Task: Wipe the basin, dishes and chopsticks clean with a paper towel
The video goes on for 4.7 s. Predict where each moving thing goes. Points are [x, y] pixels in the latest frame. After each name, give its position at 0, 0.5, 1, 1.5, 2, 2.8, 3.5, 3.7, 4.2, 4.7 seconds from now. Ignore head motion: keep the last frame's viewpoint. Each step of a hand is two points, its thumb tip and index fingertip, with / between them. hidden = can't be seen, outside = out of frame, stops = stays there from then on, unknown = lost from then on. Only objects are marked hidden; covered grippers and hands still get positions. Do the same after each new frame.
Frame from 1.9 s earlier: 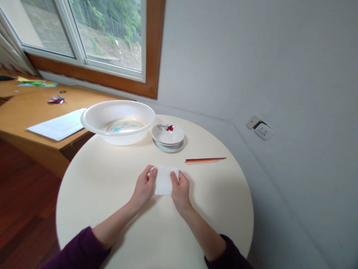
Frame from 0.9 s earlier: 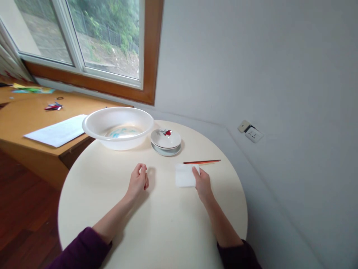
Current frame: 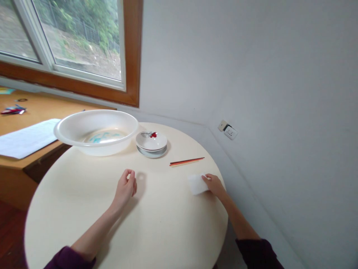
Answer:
left hand: [136, 170]/[134, 177] [137, 170]/[135, 178] [136, 171]/[135, 177] [129, 172]/[127, 176] [129, 191]/[129, 172] unknown
right hand: [203, 176]/[202, 180] [200, 180]/[199, 176] [193, 183]/[193, 174] [192, 177]/[193, 167] [151, 195]/[156, 176] unknown

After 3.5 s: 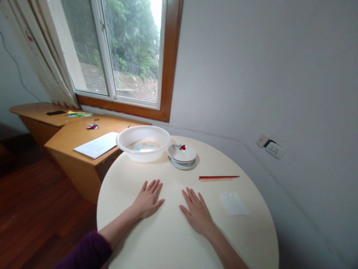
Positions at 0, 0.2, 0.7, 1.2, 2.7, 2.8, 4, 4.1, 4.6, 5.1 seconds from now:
white dishes with red flower pattern: [182, 152] [182, 152] [182, 152] [182, 152] [182, 152] [182, 152] [182, 152] [183, 152] [185, 152] [190, 151]

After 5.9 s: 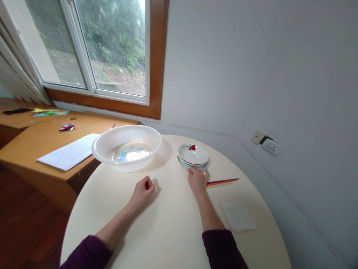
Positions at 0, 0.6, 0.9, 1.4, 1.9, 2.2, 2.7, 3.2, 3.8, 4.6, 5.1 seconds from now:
left hand: [153, 187]/[149, 189] [152, 187]/[150, 189] [152, 187]/[149, 189] [152, 187]/[149, 188] [153, 187]/[149, 189] [153, 187]/[149, 189] [153, 186]/[150, 189] [153, 187]/[149, 189] [153, 192]/[148, 196] [152, 191]/[146, 196] [156, 194]/[150, 197]
right hand: [191, 170]/[189, 172] [192, 169]/[191, 171] [192, 170]/[191, 171] [193, 170]/[192, 171] [192, 169]/[190, 171] [186, 172]/[184, 172] [173, 183]/[169, 184] [174, 193]/[169, 194] [186, 200]/[180, 199] [191, 180]/[196, 170] [189, 176]/[193, 168]

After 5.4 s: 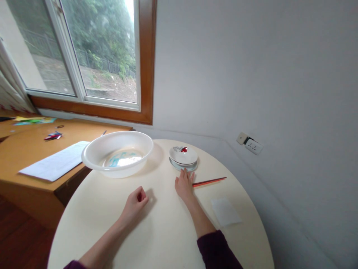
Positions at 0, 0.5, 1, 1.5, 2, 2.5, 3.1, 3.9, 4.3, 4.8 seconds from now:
white dishes with red flower pattern: [183, 155] [183, 155] [183, 156] [183, 155] [181, 157] [179, 157] [178, 157] [174, 155] stops
pale blue dish: [183, 167] [182, 167] [182, 168] [182, 167] [181, 168] [179, 169] [177, 169] [174, 167] stops
right hand: [178, 178]/[182, 170] [179, 178]/[181, 169] [178, 179]/[180, 170] [177, 177]/[180, 170] [175, 178]/[178, 173] [173, 180]/[178, 173] [171, 179]/[176, 172] [168, 177]/[172, 171] stops

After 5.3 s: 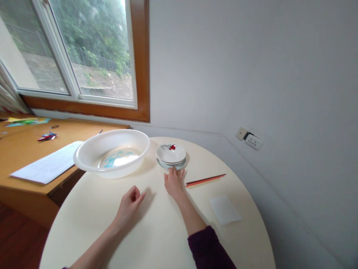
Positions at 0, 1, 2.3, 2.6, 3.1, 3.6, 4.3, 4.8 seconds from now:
left hand: [147, 191]/[137, 200] [147, 191]/[144, 195] [145, 193]/[141, 198] stops
right hand: [166, 175]/[169, 170] [167, 174]/[169, 169] [171, 169]/[171, 172] [173, 168]/[173, 171] [175, 165]/[176, 167] [171, 165]/[178, 157] [171, 164]/[176, 160] [169, 164]/[175, 160]

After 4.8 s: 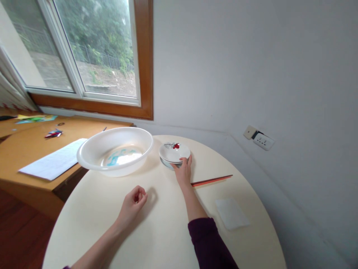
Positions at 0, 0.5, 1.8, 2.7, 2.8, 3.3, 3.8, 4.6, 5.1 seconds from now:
white dishes with red flower pattern: [175, 152] [175, 152] [175, 152] [175, 152] [175, 152] [175, 151] [176, 151] [208, 149] [210, 154]
right hand: [173, 163]/[179, 160] [173, 164]/[176, 161] [172, 165]/[176, 162] [172, 163]/[174, 163] [172, 163]/[174, 163] [172, 164]/[173, 163] [173, 163]/[174, 163] [202, 158]/[202, 159] [204, 162]/[205, 164]

